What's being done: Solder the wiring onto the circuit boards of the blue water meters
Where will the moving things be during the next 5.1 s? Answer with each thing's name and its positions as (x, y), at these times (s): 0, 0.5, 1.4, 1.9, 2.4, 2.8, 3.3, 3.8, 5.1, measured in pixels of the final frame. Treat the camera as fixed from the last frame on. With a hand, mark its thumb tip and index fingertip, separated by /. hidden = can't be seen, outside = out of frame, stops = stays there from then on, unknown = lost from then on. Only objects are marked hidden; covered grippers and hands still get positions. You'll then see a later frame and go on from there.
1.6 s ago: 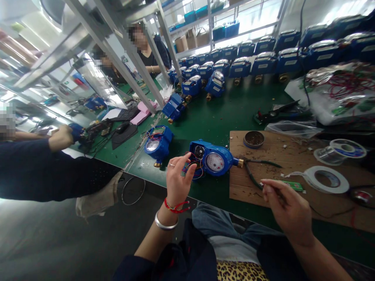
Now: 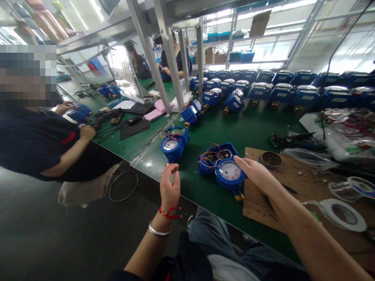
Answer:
blue water meter: (224, 168) (212, 159) (185, 148) (170, 143) (175, 141) stops
blue water meter: (174, 144) (174, 145) (159, 143) (152, 143) (151, 141) stops
blue water meter: (192, 112) (192, 112) (192, 112) (192, 112) (192, 112) (192, 112) (195, 107) hidden (221, 172)
left hand: (176, 172)/(178, 166) (168, 145)/(163, 142) unknown
right hand: (234, 157)/(233, 165) (222, 157)/(218, 158) (194, 147)/(195, 148) (175, 141)/(182, 144) (187, 163)/(190, 156) (210, 201)/(202, 200) (209, 204)/(200, 204) (207, 204)/(198, 203) (241, 181)/(247, 167)

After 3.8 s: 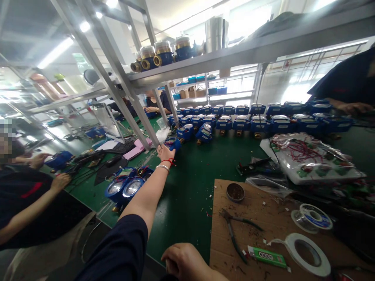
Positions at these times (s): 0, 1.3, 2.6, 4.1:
blue water meter: hidden (187, 216) (186, 220) (188, 227)
dark-handled cutting pliers: (234, 224) (234, 224) (234, 224) (198, 222)
right hand: (170, 263)/(160, 263) (194, 231)/(203, 211) (193, 229)/(198, 209) (199, 234)/(196, 225)

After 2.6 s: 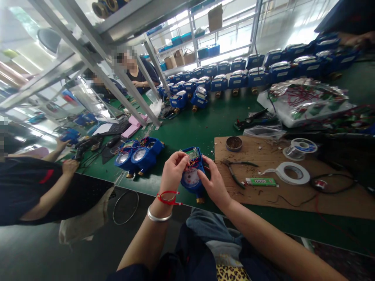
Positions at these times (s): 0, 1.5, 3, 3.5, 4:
blue water meter: (193, 171) (185, 175) (182, 173) (188, 173) (190, 172)
dark-handled cutting pliers: (236, 168) (204, 165) (275, 132) (209, 158) (212, 162)
right hand: (199, 171)/(202, 158) (205, 173)/(201, 168) (221, 160)/(215, 153) (209, 168)/(205, 162) (214, 171)/(208, 164)

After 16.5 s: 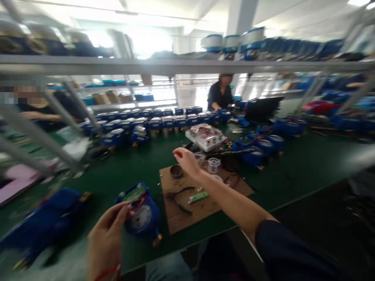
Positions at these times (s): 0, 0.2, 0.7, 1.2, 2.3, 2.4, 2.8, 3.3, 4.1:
blue water meter: hidden (138, 217) (135, 220) (136, 219) (135, 224) (135, 224) (136, 222) (134, 220) (137, 219)
round metal flux tin: (176, 171) (176, 171) (176, 171) (176, 171) (176, 171) (176, 171) (176, 171) (174, 173) (151, 188)
right hand: (176, 155)/(174, 155) (152, 171)/(152, 169) (131, 190)/(133, 186) (130, 191)/(131, 188) (128, 205)/(124, 193) (127, 204)/(126, 197) (126, 202)/(130, 204) (169, 173)/(174, 162) (155, 195)/(146, 169)

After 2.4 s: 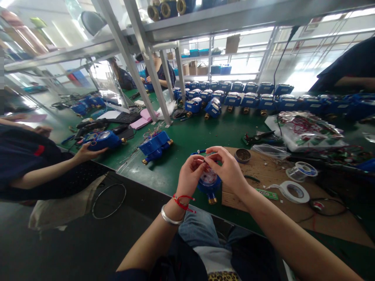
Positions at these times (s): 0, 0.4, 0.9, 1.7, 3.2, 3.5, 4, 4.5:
round metal flux tin: (243, 155) (243, 155) (241, 155) (226, 157) (241, 154) stops
black soldering iron: (346, 163) (346, 163) (346, 163) (346, 163) (346, 163) (346, 163) outside outside
left hand: (208, 164)/(205, 160) (209, 162)/(208, 161) (204, 161)/(204, 163) (211, 161)/(209, 163) (202, 159)/(202, 160) stops
right hand: (207, 159)/(207, 153) (208, 157)/(209, 160) (238, 152)/(246, 144) (227, 165)/(232, 138) (246, 163)/(253, 149) (332, 179)/(337, 175) (356, 170)/(358, 173) outside

